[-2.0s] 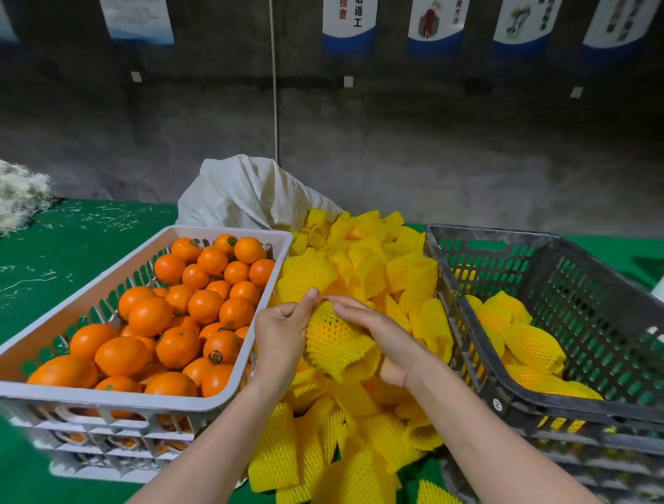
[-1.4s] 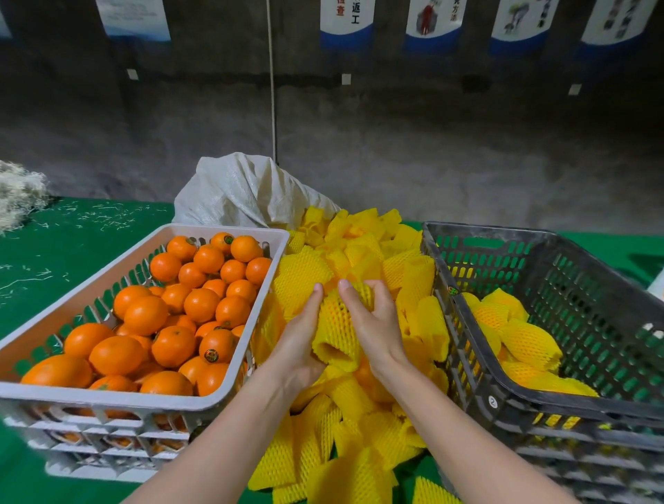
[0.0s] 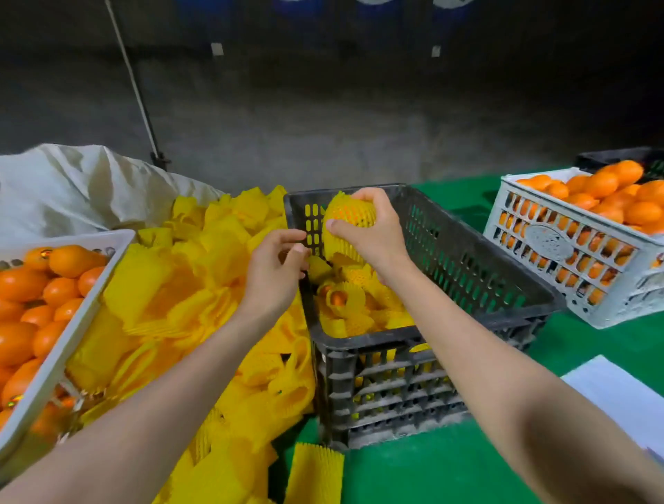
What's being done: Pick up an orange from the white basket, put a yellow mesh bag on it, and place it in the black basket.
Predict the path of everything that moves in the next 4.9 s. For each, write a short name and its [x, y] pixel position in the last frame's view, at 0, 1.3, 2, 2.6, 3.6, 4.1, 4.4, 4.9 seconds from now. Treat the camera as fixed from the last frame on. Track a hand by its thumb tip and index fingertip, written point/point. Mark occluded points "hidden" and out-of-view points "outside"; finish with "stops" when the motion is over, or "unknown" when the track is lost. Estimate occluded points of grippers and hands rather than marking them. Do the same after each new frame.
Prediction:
orange: [21, 283] [21, 283] [21, 283] [21, 283] outside outside [5, 307] [60, 302]
yellow foam mesh sleeve: hidden [213, 338] [163, 326] [23, 331] outside outside [40, 362] [82, 331]
left hand: [294, 243]/[302, 233] [151, 299]/[161, 293] [152, 330]/[152, 315] [36, 332]/outside [13, 280]/outside outside/[1, 276] [4, 311]/[32, 271] [43, 293]/[91, 286]
right hand: [324, 221]/[349, 199] [221, 373]/[213, 356] [172, 311]/[160, 298] [36, 291]/[39, 289] outside outside [45, 310]/[20, 314] [114, 278]/[106, 281]

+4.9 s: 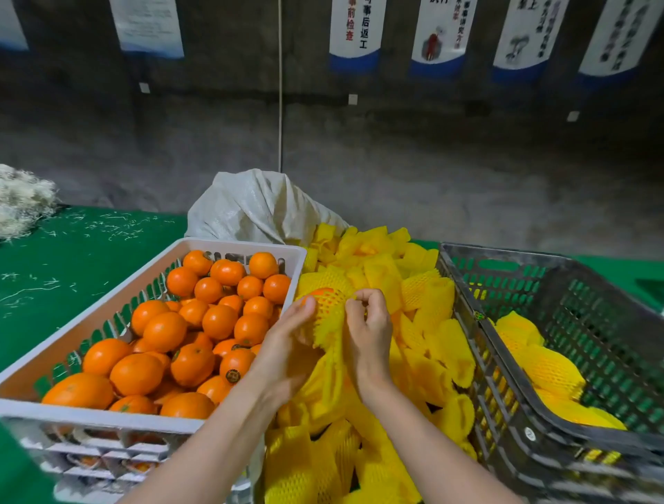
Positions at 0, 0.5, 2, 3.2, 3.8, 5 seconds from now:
orange: [323, 310] [337, 334] [341, 344] [318, 333] [246, 327] [191, 344]
yellow foam mesh sleeve: [328, 338] [334, 332] [341, 348] [332, 364] [263, 432] outside
left hand: [320, 300]/[336, 301] [319, 295]/[344, 301] [339, 304]/[335, 304] [315, 316]/[323, 309] [232, 312]/[244, 295] [174, 319]/[192, 325]
right hand: [351, 298]/[351, 300] [353, 272]/[360, 306] [356, 306]/[345, 298] [374, 315]/[372, 308] [272, 435]/[279, 407] [313, 329]/[308, 298]

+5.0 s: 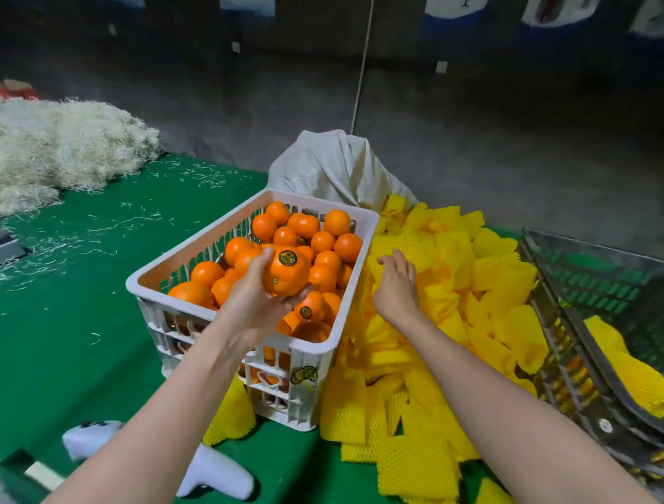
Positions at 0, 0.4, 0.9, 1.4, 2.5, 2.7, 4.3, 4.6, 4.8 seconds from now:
orange: [285, 271] [315, 269] [416, 285] [440, 295] [470, 277] [457, 289] [456, 305] [458, 315] [451, 296]
yellow foam mesh sleeve: [399, 253] [394, 251] [438, 330] [498, 364] [445, 319] [454, 312] [453, 309] [456, 315] [450, 292]
left hand: [275, 247]/[287, 256] [321, 260]/[317, 250] [438, 286]/[415, 280] [454, 284]/[453, 294] [474, 290]/[464, 292] [432, 280]/[456, 288] [454, 269]/[463, 294] [469, 286]/[474, 302] [462, 264]/[469, 269]
right hand: [383, 285]/[381, 256] [406, 257]/[404, 234] [443, 302]/[451, 290] [473, 328]/[471, 299] [466, 295]/[477, 313] [496, 277]/[493, 295] unknown

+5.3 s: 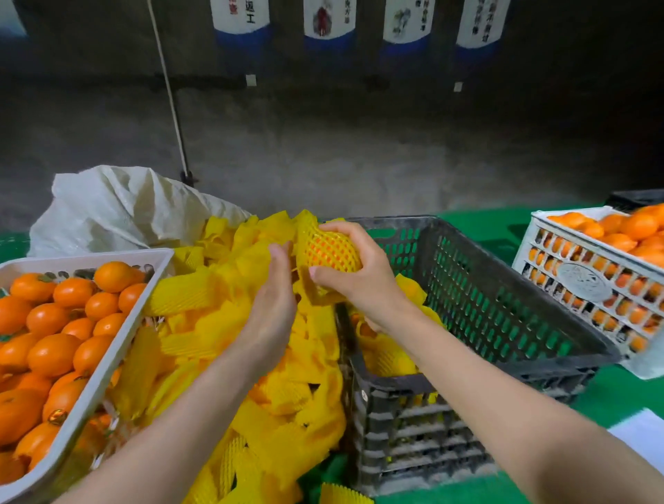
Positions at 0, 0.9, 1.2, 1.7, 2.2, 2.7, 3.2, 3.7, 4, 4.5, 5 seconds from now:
orange: [115, 276] [115, 276] [115, 276] [115, 276] [115, 276] [115, 276] [115, 274] [29, 297] [74, 311] [138, 320] [162, 333]
yellow foam mesh sleeve: hidden hidden hidden [248, 269] [166, 299] [70, 357] [86, 371] [96, 347] [130, 371] [198, 338] [192, 341]
left hand: [275, 241]/[310, 239] [399, 303]/[389, 309] [362, 283]/[368, 284] [161, 332]/[169, 326] [115, 313]/[111, 286] [12, 273]/[20, 278] [136, 279]/[108, 265] [35, 292]/[57, 277] [81, 299]/[98, 281] [154, 336]/[160, 294] [138, 305]/[181, 300]
right hand: [307, 265]/[321, 224] [405, 300]/[398, 281] [343, 244]/[342, 229] [254, 300]/[244, 295] [161, 285]/[171, 283] [51, 312]/[66, 308] [69, 322]/[81, 320] [65, 312]/[60, 308] [105, 328]/[84, 325] [172, 303]/[173, 307] [179, 281]/[184, 299]

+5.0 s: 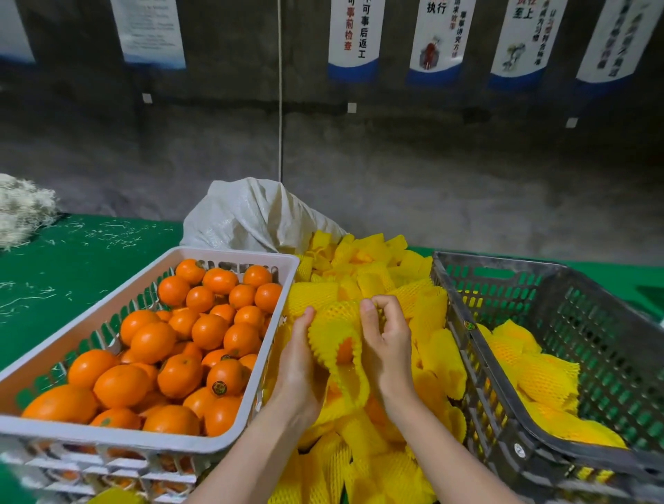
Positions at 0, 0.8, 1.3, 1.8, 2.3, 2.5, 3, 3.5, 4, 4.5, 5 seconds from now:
orange: [338, 338] [339, 342] [347, 354] [340, 355] [441, 305] [529, 300] hidden hidden hidden hidden hidden
yellow foam mesh sleeve: [338, 348] [343, 346] [346, 347] [340, 347] [424, 308] [509, 295] [548, 366] hidden hidden hidden hidden
orange: [227, 378] [227, 378] [227, 378] [227, 378] [227, 378] [227, 378] hidden hidden hidden [225, 376] [251, 317]
yellow foam mesh sleeve: hidden hidden hidden hidden hidden hidden [419, 295] [417, 302] [308, 319] [238, 312] [268, 386]
left hand: [315, 308]/[345, 310] [316, 305]/[333, 313] [327, 306]/[334, 336] [349, 320]/[352, 321] [375, 293]/[407, 305] [412, 311]/[424, 316] [425, 328]/[421, 301] [411, 312]/[407, 297] [302, 320]/[287, 338] [232, 386]/[232, 354] [261, 308]/[266, 296]
right hand: [361, 294]/[362, 311] [354, 309]/[325, 317] [347, 318]/[334, 328] [363, 334]/[362, 311] [413, 313]/[441, 283] [507, 314]/[521, 288] [533, 409]/[504, 356] [434, 309]/[426, 276] [317, 299]/[327, 295] [254, 299]/[259, 295] [273, 345]/[253, 334]

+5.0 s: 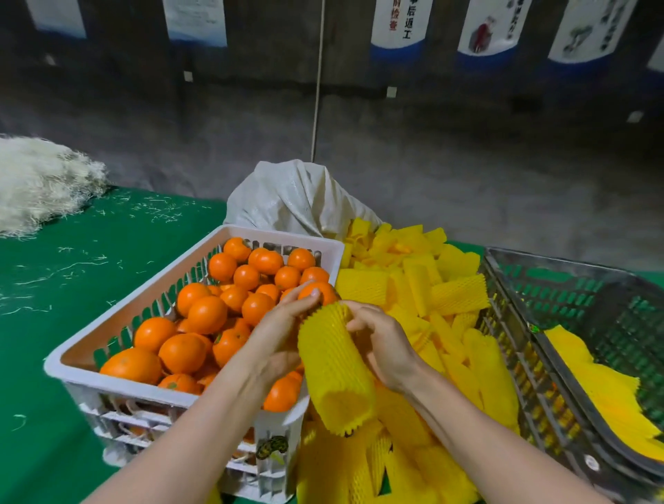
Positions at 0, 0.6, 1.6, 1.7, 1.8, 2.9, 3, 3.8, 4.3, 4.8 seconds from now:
orange: [316, 299] [381, 325] [388, 344] [387, 344] [385, 343] [409, 342] [413, 339] [543, 331] hidden hidden
yellow foam mesh sleeve: [335, 369] [399, 349] [388, 346] [387, 348] [385, 347] [411, 334] [414, 332] [540, 336] outside hidden
left hand: [325, 292]/[327, 280] [384, 320]/[386, 308] [361, 291]/[381, 303] [357, 286]/[382, 304] [353, 287]/[376, 297] [398, 289]/[429, 306] [399, 287]/[429, 305] [462, 310]/[487, 326] [644, 385]/[632, 382] [640, 366]/[644, 374]
right hand: [343, 329]/[319, 316] [408, 310]/[406, 320] [416, 298]/[387, 321] [414, 301]/[378, 314] [405, 299]/[374, 315] [440, 301]/[447, 332] [446, 299]/[435, 324] [520, 326]/[534, 306] [659, 396]/[662, 368] [642, 422]/[635, 386]

